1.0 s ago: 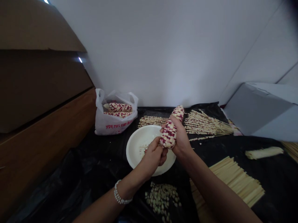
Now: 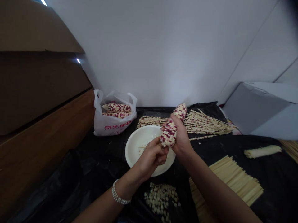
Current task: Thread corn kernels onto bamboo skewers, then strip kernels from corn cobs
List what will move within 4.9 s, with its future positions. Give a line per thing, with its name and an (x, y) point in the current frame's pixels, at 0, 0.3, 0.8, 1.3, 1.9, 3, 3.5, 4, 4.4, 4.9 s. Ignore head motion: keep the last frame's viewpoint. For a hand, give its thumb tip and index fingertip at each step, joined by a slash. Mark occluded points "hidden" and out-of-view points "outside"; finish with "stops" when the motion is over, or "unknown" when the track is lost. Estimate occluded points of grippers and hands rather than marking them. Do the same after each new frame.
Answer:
left hand: (167, 150)/(167, 146) (164, 141)/(167, 146) (165, 147)/(167, 145) (165, 147)/(164, 146) (166, 137)/(166, 142) (165, 143)/(166, 145) (165, 151)/(165, 143) (166, 146)/(165, 141) (167, 143)/(166, 143) (167, 150)/(167, 141)
right hand: (171, 114)/(169, 120) (169, 115)/(169, 121) (170, 114)/(169, 120) (166, 118)/(166, 122) (170, 115)/(170, 116) (170, 115)/(172, 117) (170, 115)/(171, 117) (169, 115)/(171, 117) (169, 115)/(172, 116) (172, 113)/(173, 116)

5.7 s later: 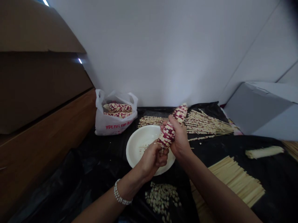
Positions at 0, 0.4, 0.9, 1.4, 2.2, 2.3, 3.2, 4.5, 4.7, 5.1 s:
left hand: (164, 145)/(165, 145) (164, 145)/(165, 145) (164, 137)/(166, 144) (168, 141)/(169, 144) (164, 144)/(164, 144) (164, 146)/(163, 146) (160, 134)/(162, 138) (157, 135)/(162, 137) (156, 137)/(161, 138) (159, 149)/(160, 139)
right hand: (169, 116)/(169, 120) (171, 115)/(170, 120) (175, 113)/(173, 118) (176, 113)/(175, 117) (170, 116)/(170, 120) (174, 114)/(172, 120) (168, 119)/(169, 116) (166, 120)/(168, 116) (164, 123)/(167, 117) (164, 121)/(166, 119)

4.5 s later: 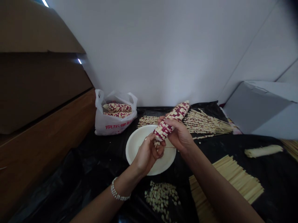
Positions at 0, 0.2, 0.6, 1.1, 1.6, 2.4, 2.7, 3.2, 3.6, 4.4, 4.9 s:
left hand: (156, 134)/(161, 137) (155, 136)/(160, 137) (158, 148)/(159, 139) (157, 134)/(161, 136) (157, 139)/(160, 136) (160, 138)/(162, 138) (161, 143)/(160, 139) (160, 136)/(161, 139) (162, 148)/(161, 140) (161, 146)/(161, 140) (157, 136)/(161, 140)
right hand: (165, 120)/(167, 116) (163, 122)/(166, 117) (163, 121)/(165, 118) (166, 120)/(168, 116) (163, 122)/(166, 117) (161, 122)/(165, 120) (162, 121)/(165, 120) (160, 123)/(165, 119) (162, 120)/(166, 120) (163, 120)/(167, 120) (161, 124)/(163, 120)

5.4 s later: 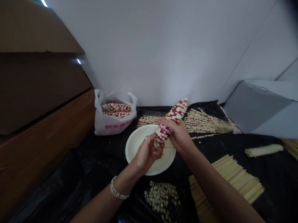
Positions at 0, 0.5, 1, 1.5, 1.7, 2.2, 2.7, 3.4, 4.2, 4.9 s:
purple and white corn cob: (171, 120) (172, 120) (172, 120) (172, 121) (172, 121) (168, 122) (171, 122) (169, 122) (164, 121) (166, 122)
left hand: (157, 134)/(161, 138) (159, 133)/(162, 139) (161, 136)/(162, 139) (162, 134)/(162, 140) (163, 136)/(162, 139) (160, 139)/(160, 138) (158, 144)/(161, 138) (162, 138)/(163, 138) (164, 151)/(165, 145) (165, 147)/(164, 143)
right hand: (161, 121)/(165, 119) (162, 119)/(167, 118) (163, 119)/(168, 118) (163, 118)/(168, 119) (163, 119)/(168, 119) (157, 126)/(162, 121) (162, 119)/(166, 120) (161, 120)/(167, 117) (155, 126)/(160, 118) (158, 122)/(162, 119)

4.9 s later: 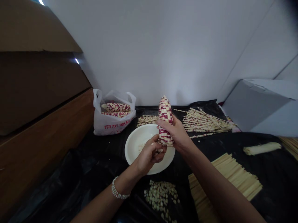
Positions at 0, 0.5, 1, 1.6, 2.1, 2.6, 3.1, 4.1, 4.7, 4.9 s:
left hand: (165, 146)/(164, 142) (166, 143)/(164, 144) (164, 143)/(165, 142) (164, 143)/(164, 145) (164, 143)/(165, 143) (162, 145)/(164, 142) (164, 144)/(163, 143) (161, 152)/(162, 144) (160, 142)/(161, 143) (160, 148)/(159, 143)

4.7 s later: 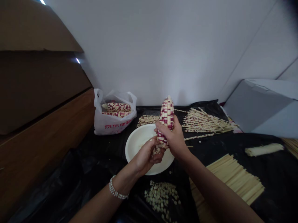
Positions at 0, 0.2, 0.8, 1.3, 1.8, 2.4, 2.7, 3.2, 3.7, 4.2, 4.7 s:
purple and white corn cob: (166, 122) (164, 123) (167, 122) (163, 124) (167, 123) (166, 123) (165, 125) (167, 123) (167, 121) (173, 119) (170, 120)
left hand: (161, 142)/(162, 143) (161, 149)/(160, 143) (164, 140)/(164, 143) (162, 145)/(162, 143) (165, 140)/(164, 143) (163, 143)/(164, 144) (160, 144)/(162, 144) (162, 140)/(164, 144) (160, 144)/(160, 141) (159, 136)/(162, 138) (156, 137)/(161, 141)
right hand: (157, 123)/(163, 120) (156, 123)/(162, 120) (158, 122)/(164, 119) (154, 125)/(160, 120) (160, 120)/(164, 119) (157, 123)/(163, 119) (155, 123)/(162, 121) (159, 122)/(164, 120) (160, 121)/(165, 116) (166, 117)/(169, 114) (161, 123)/(165, 118)

